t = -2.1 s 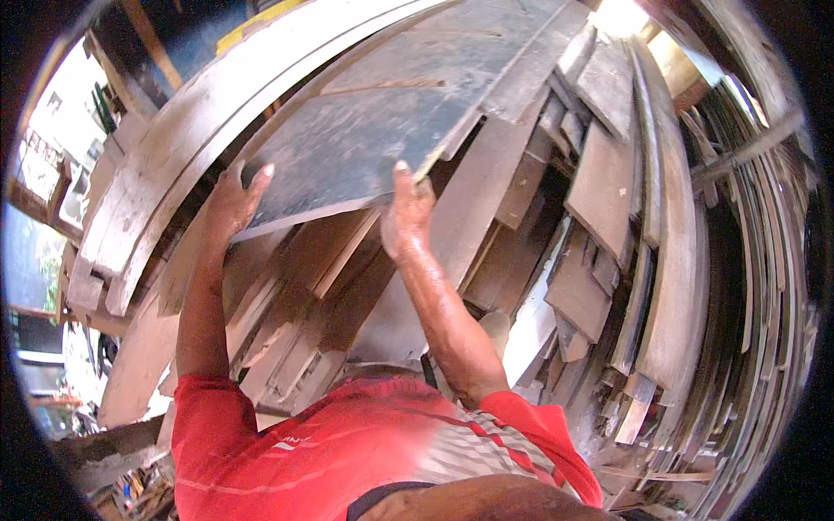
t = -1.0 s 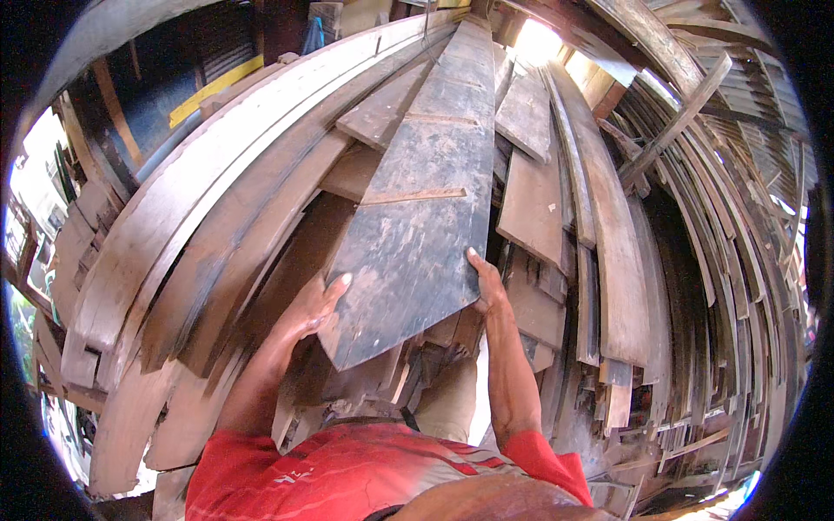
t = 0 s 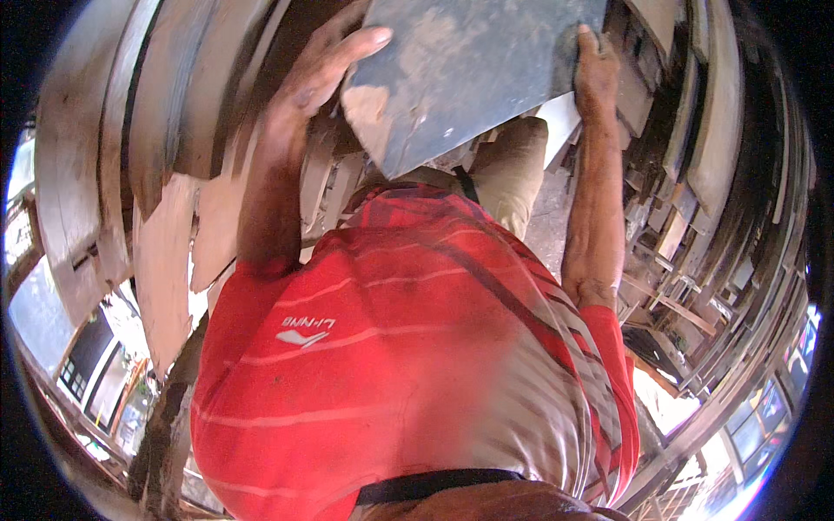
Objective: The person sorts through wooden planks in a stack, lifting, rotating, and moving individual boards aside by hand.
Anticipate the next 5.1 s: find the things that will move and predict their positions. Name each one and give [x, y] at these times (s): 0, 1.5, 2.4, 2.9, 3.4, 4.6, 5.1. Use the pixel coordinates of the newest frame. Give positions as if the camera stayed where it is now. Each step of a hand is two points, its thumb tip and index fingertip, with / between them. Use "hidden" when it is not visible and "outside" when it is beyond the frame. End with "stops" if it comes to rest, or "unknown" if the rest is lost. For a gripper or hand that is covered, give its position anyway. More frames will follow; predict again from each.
wide blue-grey grooved board with brown back: [469, 46] [466, 64] outside outside [692, 33] [667, 22] [669, 29]
left hand: [385, 35]/[400, 11] [392, 29]/[411, 12] outside outside [715, 208]/[725, 172] [611, 133]/[589, 122] [598, 102]/[592, 88]
right hand: [582, 27]/[587, 31] [587, 44]/[590, 50] [541, 36]/[567, 13] [577, 48]/[552, 12] [571, 261]/[556, 235] [656, 200]/[649, 211] [651, 186]/[637, 195]

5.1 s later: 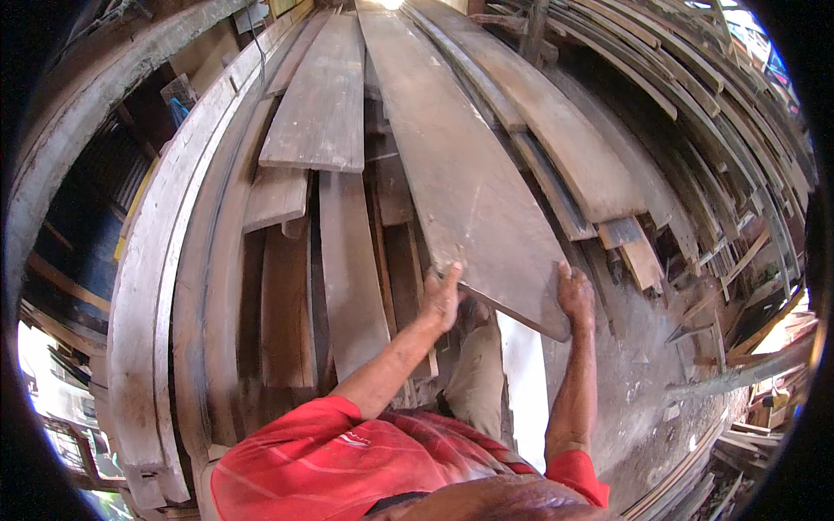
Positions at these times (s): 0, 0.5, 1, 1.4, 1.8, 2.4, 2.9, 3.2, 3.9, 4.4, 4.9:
wide blue-grey grooved board with brown back: [450, 156] [419, 166] [422, 160] [422, 159] [419, 173] [401, 178] [414, 168] [414, 170] [434, 150] [494, 151] [504, 179]
left hand: [456, 265]/[454, 257] [407, 275]/[410, 268] [474, 326]/[463, 316] [468, 333]/[461, 326] [455, 345]/[463, 350] [357, 284]/[362, 281] [341, 272]/[368, 247] [332, 284]/[348, 249] [385, 206]/[419, 199] [582, 212]/[575, 183] [471, 278]/[479, 286]
right hand: [561, 262]/[570, 276] [524, 278]/[535, 296] [515, 299]/[531, 311] [513, 308]/[518, 319] [509, 304]/[523, 318] [510, 282]/[519, 298] [512, 296]/[524, 302] [521, 298]/[536, 303] [523, 293]/[509, 309] [529, 338]/[507, 336] [574, 356]/[556, 336]

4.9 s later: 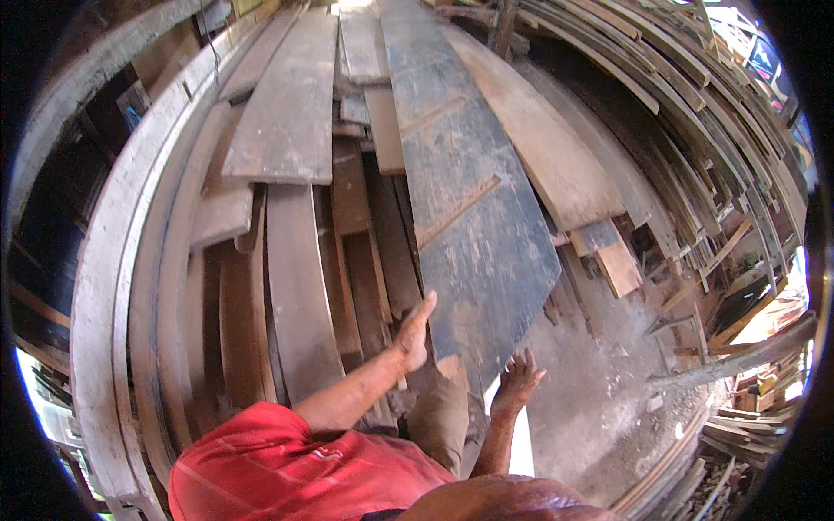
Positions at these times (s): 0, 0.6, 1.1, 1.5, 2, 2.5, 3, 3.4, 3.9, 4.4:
wide blue-grey grooved board with brown back: [463, 182] [458, 163] [519, 153] [516, 150] [524, 144] [534, 148] [511, 139] [535, 161] [542, 143] [571, 178]
left hand: [427, 295]/[440, 300] [447, 291]/[451, 299] [555, 286]/[524, 290] [465, 319]/[453, 297] [310, 287]/[273, 263] [318, 299]/[281, 265] [321, 299]/[288, 264] [323, 305]/[297, 263] [304, 312]/[281, 270] [316, 284]/[293, 258]
right hand: [546, 371]/[526, 349] [541, 339]/[522, 317] [667, 313]/[670, 309] [569, 299]/[579, 294] [598, 308]/[594, 300] [592, 292]/[598, 288] [614, 296]/[616, 295] [602, 309]/[609, 305] [613, 322]/[609, 320] [614, 295]/[615, 293]

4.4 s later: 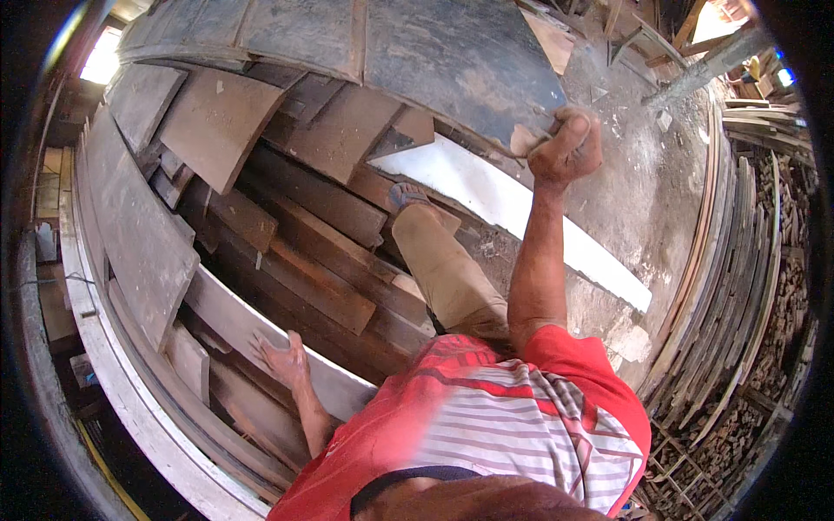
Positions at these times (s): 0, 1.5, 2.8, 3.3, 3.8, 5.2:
wide blue-grey grooved board with brown back: [358, 36] [336, 41] outside stops
long notched plank painted white on one side: [104, 358] [104, 358] [104, 358] [104, 358] [104, 358] [262, 490]
left hand: [287, 333]/[254, 334] [475, 165]/[409, 113] unknown
right hand: [564, 113]/[564, 106] [643, 166]/[631, 130] [370, 461]/[347, 426] unknown

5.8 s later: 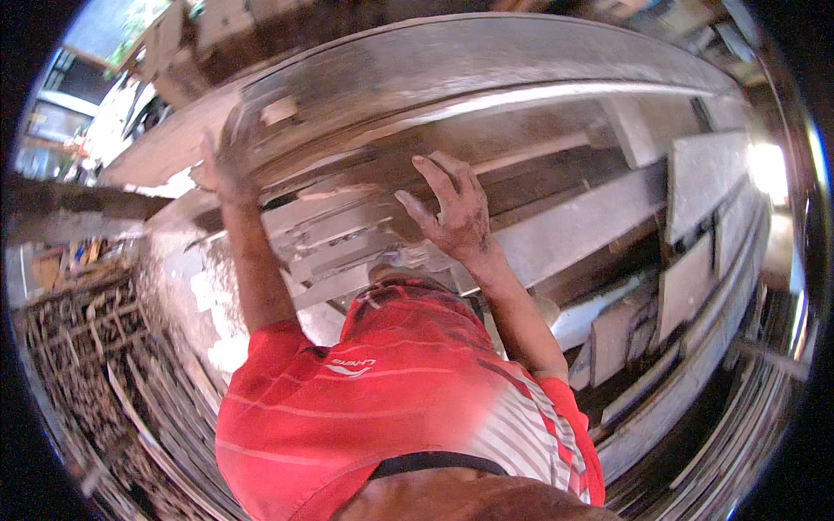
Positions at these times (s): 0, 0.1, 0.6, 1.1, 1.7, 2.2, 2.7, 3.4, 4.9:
long notched plank painted white on one side: [482, 63] [455, 66] [438, 49] [465, 67] [522, 100] [546, 96] [587, 183] [613, 309] [634, 297]
left hand: [224, 140]/[237, 113] [211, 124]/[241, 101] [233, 93]/[262, 77] [228, 81]/[254, 66] [226, 139]/[257, 115] [194, 141]/[226, 113] [161, 282]/[177, 280] [414, 425]/[423, 444] [539, 381]/[535, 352]
right hand: [412, 194]/[426, 159] [391, 201]/[400, 165] [372, 151]/[364, 107] [334, 140]/[319, 110] [358, 207]/[340, 177] [363, 237]/[363, 199] [551, 323]/[579, 344] [459, 407]/[472, 395] [478, 453]/[475, 462]

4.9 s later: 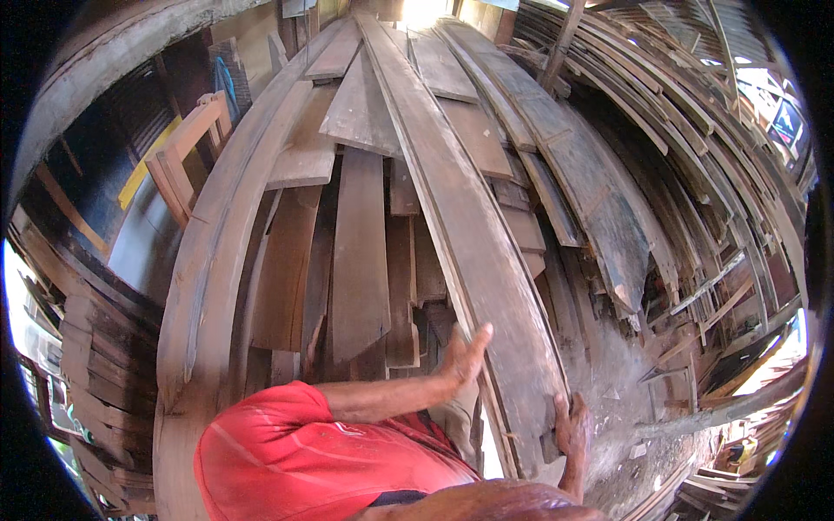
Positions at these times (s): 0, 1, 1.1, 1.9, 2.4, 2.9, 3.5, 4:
long notched plank painted white on one side: [456, 202] [472, 278] [471, 240] [495, 210] [524, 189] [515, 217] [518, 210] [518, 196]
left hand: [484, 326]/[464, 321] [510, 310]/[533, 311] [507, 314]/[532, 317] [500, 289]/[510, 298] [553, 257]/[557, 267] [553, 305]/[576, 303] [557, 293]/[579, 295] [517, 293]/[525, 302]
right hand: [554, 397]/[573, 396] [497, 446]/[528, 407] [501, 447]/[535, 404] [514, 415]/[557, 383] [572, 419]/[607, 361] [535, 429]/[568, 385] [567, 412]/[598, 371] [579, 395]/[599, 385]

